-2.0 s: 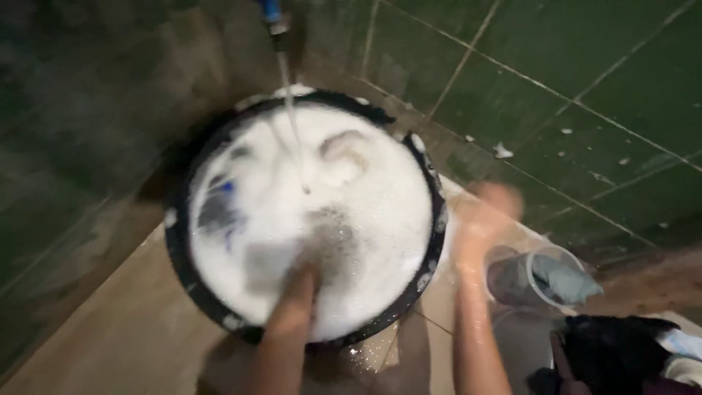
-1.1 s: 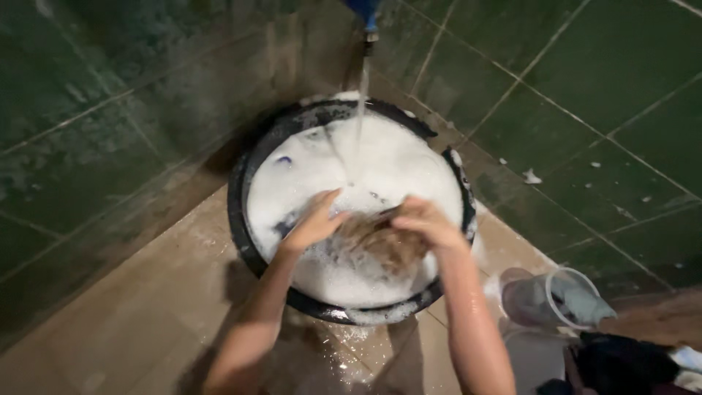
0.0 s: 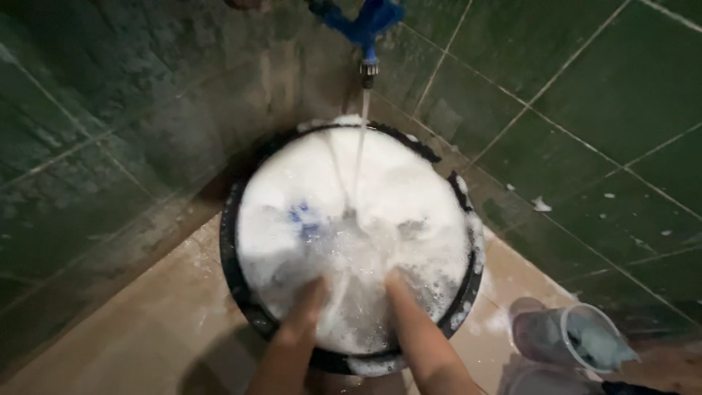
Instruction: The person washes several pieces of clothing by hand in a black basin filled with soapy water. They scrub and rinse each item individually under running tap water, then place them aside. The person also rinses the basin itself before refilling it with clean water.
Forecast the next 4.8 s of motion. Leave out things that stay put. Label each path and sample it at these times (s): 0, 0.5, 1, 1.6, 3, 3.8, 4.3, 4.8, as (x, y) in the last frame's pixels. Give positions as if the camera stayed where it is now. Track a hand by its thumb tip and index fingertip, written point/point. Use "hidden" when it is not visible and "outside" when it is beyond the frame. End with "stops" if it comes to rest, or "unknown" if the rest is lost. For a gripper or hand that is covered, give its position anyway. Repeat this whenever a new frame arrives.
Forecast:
brown shorts: (392, 260) (387, 261) (394, 272) hidden (341, 270) (397, 266) (464, 257) (447, 254)
left hand: (329, 305)/(327, 295) (323, 286)/(317, 275) (306, 244)/(315, 235) (330, 292)/(330, 291) (328, 283)/(346, 247) (353, 315)/(337, 252) (377, 203)/(375, 190) (436, 218)/(450, 216)
right hand: (364, 245)/(372, 242) (481, 187)/(470, 187) (480, 205)/(472, 199) (366, 252)/(373, 245) (362, 256)/(370, 237) (414, 248)/(410, 215) (512, 285)/(512, 249) (399, 256)/(452, 228)

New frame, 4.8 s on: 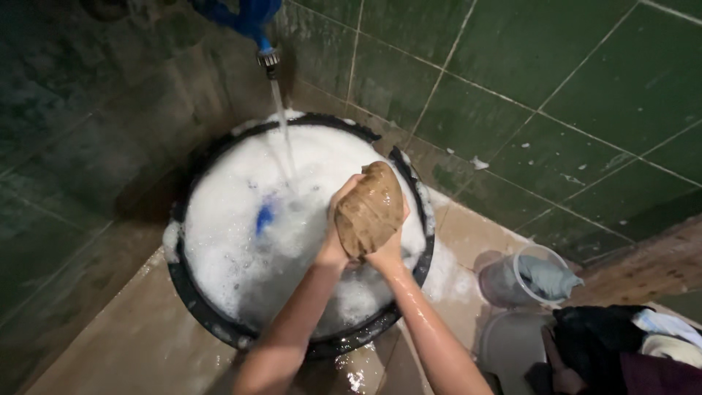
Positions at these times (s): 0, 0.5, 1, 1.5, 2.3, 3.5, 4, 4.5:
brown shorts: (369, 211) (475, 208) (535, 270) stops
white and blue garment: (267, 216) (290, 213) (311, 210) (329, 208) (292, 217) (368, 203) (371, 206) (505, 222)
left hand: (360, 184)/(373, 179) (296, 221)/(268, 177) (307, 264)/(297, 260) (331, 161)/(323, 172) (306, 260)/(273, 214) (318, 196)/(296, 176) (374, 192)/(374, 178) (312, 248)/(310, 226)
right hand: (342, 230)/(381, 192) (465, 208)/(512, 201) (510, 254)/(566, 257) (358, 210)/(350, 207) (331, 254)/(326, 213) (416, 221)/(417, 165) (343, 247)/(368, 200) (498, 223)/(534, 221)

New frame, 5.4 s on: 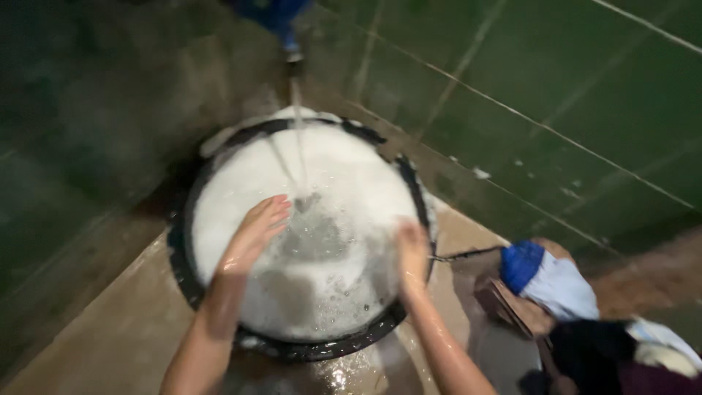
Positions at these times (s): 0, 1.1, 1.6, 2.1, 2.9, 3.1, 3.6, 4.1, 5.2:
black plastic basin: (303, 237) (303, 237) (303, 237) (303, 237) (303, 237) (302, 246) (305, 242) (300, 325) (293, 370)
left hand: (273, 203)/(282, 199) (324, 243)/(343, 247) (282, 121)/(296, 113) (281, 107)/(286, 106) (198, 310)/(184, 285) (254, 359)/(272, 325) (257, 352)/(261, 338) outside outside
right hand: (404, 231)/(406, 227) (296, 124)/(292, 116) (287, 108)/(279, 106) (288, 206)/(287, 189) (360, 316)/(358, 284) (365, 339)/(348, 321) (374, 332)/(364, 323) (438, 387)/(421, 386) (464, 377)/(440, 369)

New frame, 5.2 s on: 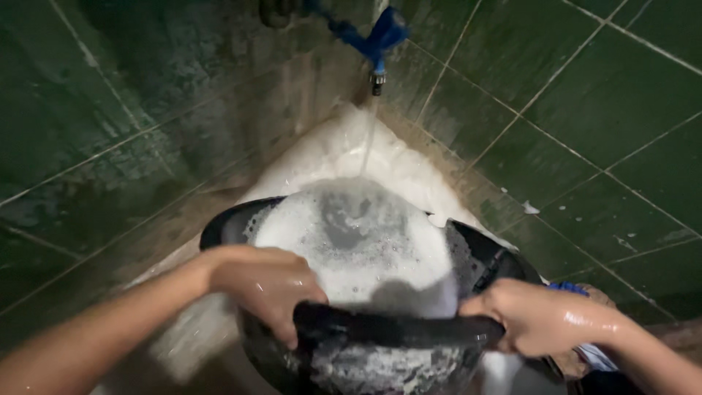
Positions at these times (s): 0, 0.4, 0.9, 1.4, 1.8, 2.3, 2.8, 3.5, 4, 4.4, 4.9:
black plastic basin: (367, 296) (374, 273) (368, 249) (373, 218) (381, 159) (372, 229) (373, 213) (373, 213) (360, 238) (362, 232) (322, 183)
left hand: (289, 347)/(302, 316) (318, 258)/(304, 238) (342, 191)/(320, 181) (380, 82)/(344, 115) (378, 56)/(327, 73) (341, 339)/(333, 297) (345, 270)/(346, 258) (356, 153)/(373, 150) (255, 234)/(238, 222) (257, 236)/(242, 205) (265, 124)/(239, 79)
right hand: (502, 349)/(481, 338) (472, 272)/(473, 252) (458, 199)/(473, 198) (480, 102)/(470, 141) (495, 82)/(495, 115) (424, 336)/(433, 304) (376, 177)/(368, 178) (373, 147)/(366, 143) (459, 249)/(477, 245) (459, 253)/(466, 252) (382, 233)/(398, 221)

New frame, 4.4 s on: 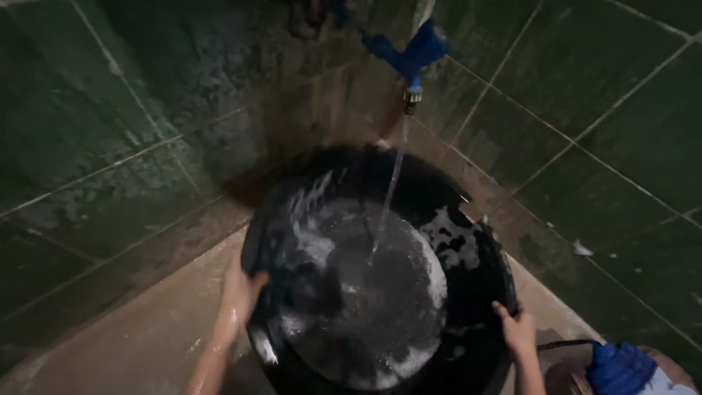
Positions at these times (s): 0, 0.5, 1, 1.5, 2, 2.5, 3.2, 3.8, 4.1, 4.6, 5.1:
black plastic basin: (378, 276) (335, 225) (347, 213) (356, 220) (354, 217) (354, 224) (353, 243) (357, 284) (335, 280) (393, 269) (406, 285)
left hand: (264, 272)/(251, 236) (274, 161)/(250, 109) (279, 119)/(271, 100) (303, 118)/(293, 101) (299, 120)/(290, 103) (305, 117)/(292, 103) (357, 175)/(343, 122) (510, 186)/(483, 135) (482, 177)/(462, 128) (295, 221)/(275, 202) (308, 248)/(299, 243)
right hand: (490, 299)/(498, 297) (403, 268)/(422, 256) (325, 251)/(313, 253) (310, 293)/(298, 283) (381, 241)/(385, 233) (339, 182)/(338, 171) (402, 295)/(410, 307) (352, 296)/(342, 300) (358, 301)/(351, 302) (505, 309)/(519, 301) (536, 333)/(551, 315)

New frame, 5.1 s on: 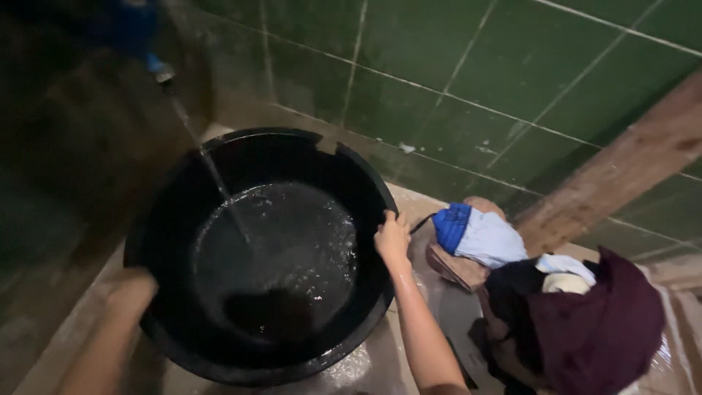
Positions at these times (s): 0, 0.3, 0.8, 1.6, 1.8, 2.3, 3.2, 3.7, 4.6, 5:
brown shorts: (461, 263) (461, 263) (461, 263) (461, 263) (461, 263) (460, 239) (264, 223) (279, 286) stops
white and blue garment: (478, 234) (472, 230) (482, 190) (229, 233) (254, 301) stops
small gray cloth: hidden hidden hidden hidden hidden hidden (444, 244) (444, 244) (458, 214) (337, 205)
left hand: (160, 277)/(149, 278) (216, 205)/(224, 199) (210, 211)/(214, 196) (209, 209)/(212, 198) (217, 214)/(221, 200) (221, 214)/(223, 198) (208, 197)/(212, 186) (215, 201)/(220, 187) stops
right hand: (388, 231)/(393, 210) (458, 232)/(467, 206) (504, 207)/(517, 187) (289, 167)/(278, 150) (288, 221)/(304, 203) (468, 233)/(486, 235) (282, 192)/(295, 181) (385, 249)/(388, 248) (502, 187)/(505, 190) (400, 171)/(416, 160)

